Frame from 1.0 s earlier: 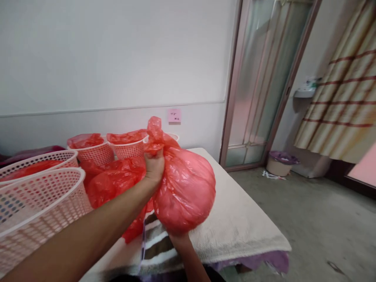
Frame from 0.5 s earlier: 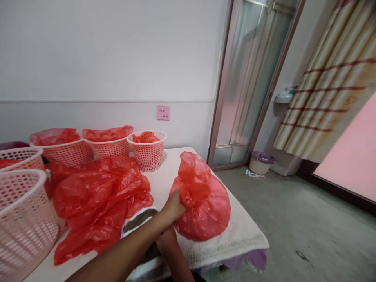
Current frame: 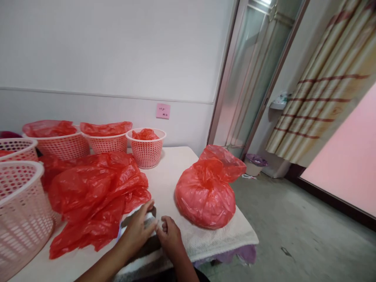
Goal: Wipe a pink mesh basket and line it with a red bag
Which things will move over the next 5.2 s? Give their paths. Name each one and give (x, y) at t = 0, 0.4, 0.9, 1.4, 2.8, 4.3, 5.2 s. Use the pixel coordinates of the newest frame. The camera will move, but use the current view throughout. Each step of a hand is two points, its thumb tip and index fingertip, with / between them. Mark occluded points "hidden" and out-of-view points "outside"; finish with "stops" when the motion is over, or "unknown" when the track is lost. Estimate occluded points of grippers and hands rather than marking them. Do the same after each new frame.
filled, tied red plastic bag: (206, 194) (205, 196) (194, 175) (178, 147) stops
pile of loose red plastic bags: (97, 197) (97, 197) (97, 197) (97, 197) (97, 197) (106, 180) (101, 187)
left hand: (155, 218)/(154, 201) (110, 239)/(113, 230) (113, 241)/(117, 234) (113, 240)/(118, 233) (94, 266)/(102, 252) (96, 200)/(91, 196) unknown

